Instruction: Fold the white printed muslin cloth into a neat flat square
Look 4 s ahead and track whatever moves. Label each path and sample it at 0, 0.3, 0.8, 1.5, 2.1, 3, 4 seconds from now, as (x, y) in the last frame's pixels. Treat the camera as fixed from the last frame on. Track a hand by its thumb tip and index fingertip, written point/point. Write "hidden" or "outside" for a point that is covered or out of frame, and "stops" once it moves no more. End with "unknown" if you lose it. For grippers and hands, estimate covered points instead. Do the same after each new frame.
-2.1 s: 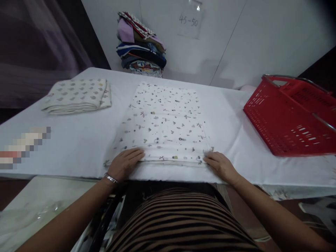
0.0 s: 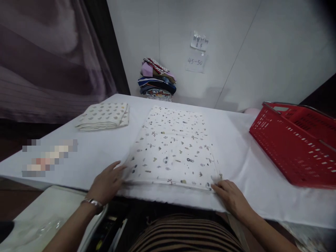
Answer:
left hand: (121, 175)/(127, 167) (156, 170)/(155, 159) (147, 154)/(143, 147) (158, 142)/(154, 135) (169, 145)/(166, 138) (168, 146)/(166, 138) (143, 136)/(136, 133)
right hand: (219, 194)/(211, 186) (223, 194)/(213, 187) (225, 194)/(214, 188) (221, 185)/(213, 180) (178, 140)/(181, 133) (187, 124)/(189, 120) (198, 121)/(201, 121)

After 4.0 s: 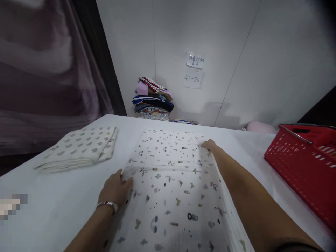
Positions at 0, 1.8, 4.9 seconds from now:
white printed muslin cloth: (172, 188) (196, 174) (182, 117)
left hand: (129, 177)/(121, 171) outside (104, 108)/(108, 107)

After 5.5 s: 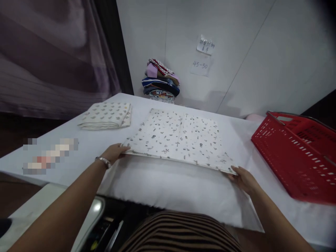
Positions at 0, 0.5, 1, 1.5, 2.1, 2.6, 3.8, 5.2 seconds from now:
left hand: (132, 147)/(128, 149) (130, 152)/(124, 146) (173, 163)/(174, 163) (173, 161)/(173, 163) (174, 162)/(174, 163) (174, 159)/(173, 162) (180, 162)/(181, 163) (178, 166)/(179, 168)
right hand: (230, 167)/(232, 165) (227, 170)/(231, 162) (191, 168)/(189, 166) (191, 167)/(188, 166) (191, 166)/(188, 165) (189, 165)/(188, 164) (187, 166)/(185, 162) (187, 166)/(185, 164)

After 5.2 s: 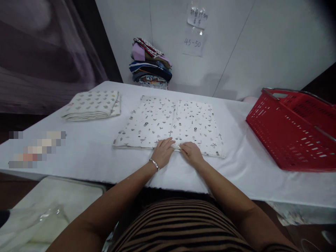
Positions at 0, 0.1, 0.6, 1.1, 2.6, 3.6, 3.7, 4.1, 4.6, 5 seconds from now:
white printed muslin cloth: (172, 125) (172, 124) (173, 126) (174, 128) (174, 127) (173, 126) (171, 128) (169, 127) (165, 126) (166, 125)
left hand: (171, 150)/(173, 151) (171, 149)/(173, 151) (172, 151)/(175, 151) (153, 148)/(155, 149) (141, 149)/(143, 143) (114, 150)/(122, 146) (109, 150)/(117, 143) (158, 153)/(159, 144) (177, 157)/(181, 150) (198, 155)/(201, 153)
right hand: (181, 150)/(178, 148) (181, 151)/(178, 148) (177, 150)/(176, 148) (178, 150)/(176, 150) (168, 149)/(165, 146) (165, 154)/(162, 152) (164, 154)/(161, 152) (166, 154)/(163, 150) (225, 159)/(221, 154) (226, 155)/(226, 158)

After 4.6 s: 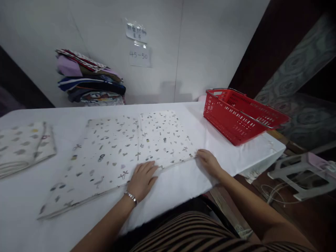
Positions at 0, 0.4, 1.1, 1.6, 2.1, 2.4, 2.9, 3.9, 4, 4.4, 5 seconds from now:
left hand: (155, 176)/(157, 167) (176, 165)/(178, 161) (175, 164)/(178, 161) (175, 164)/(178, 161) (190, 153)/(189, 150) (184, 147)/(183, 148) (186, 146)/(185, 147) (191, 149)/(193, 148) stops
right hand: (199, 157)/(195, 154) (199, 153)/(199, 155) (195, 155)/(199, 157) (195, 155)/(199, 157) (190, 148)/(194, 149) (195, 151)/(198, 154) (194, 155)/(197, 157) (196, 151)/(199, 151) (196, 150)/(199, 150) (193, 155)/(199, 158) (196, 148)/(200, 149)

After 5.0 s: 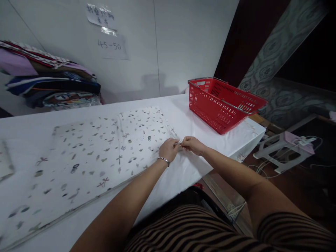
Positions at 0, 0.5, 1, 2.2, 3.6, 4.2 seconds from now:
white printed muslin cloth: (104, 153) (104, 153) (104, 153) (106, 153) (113, 154) (119, 153)
left hand: (177, 144)/(180, 143) (178, 144)/(181, 144) (179, 143)/(179, 142) (181, 145)/(182, 145) (158, 164)/(165, 158) (142, 174)/(151, 164)
right hand: (180, 144)/(185, 144) (182, 143)/(184, 141) (182, 139)/(183, 138) (185, 144)/(187, 141) (185, 148)/(185, 144) (186, 156)/(182, 156)

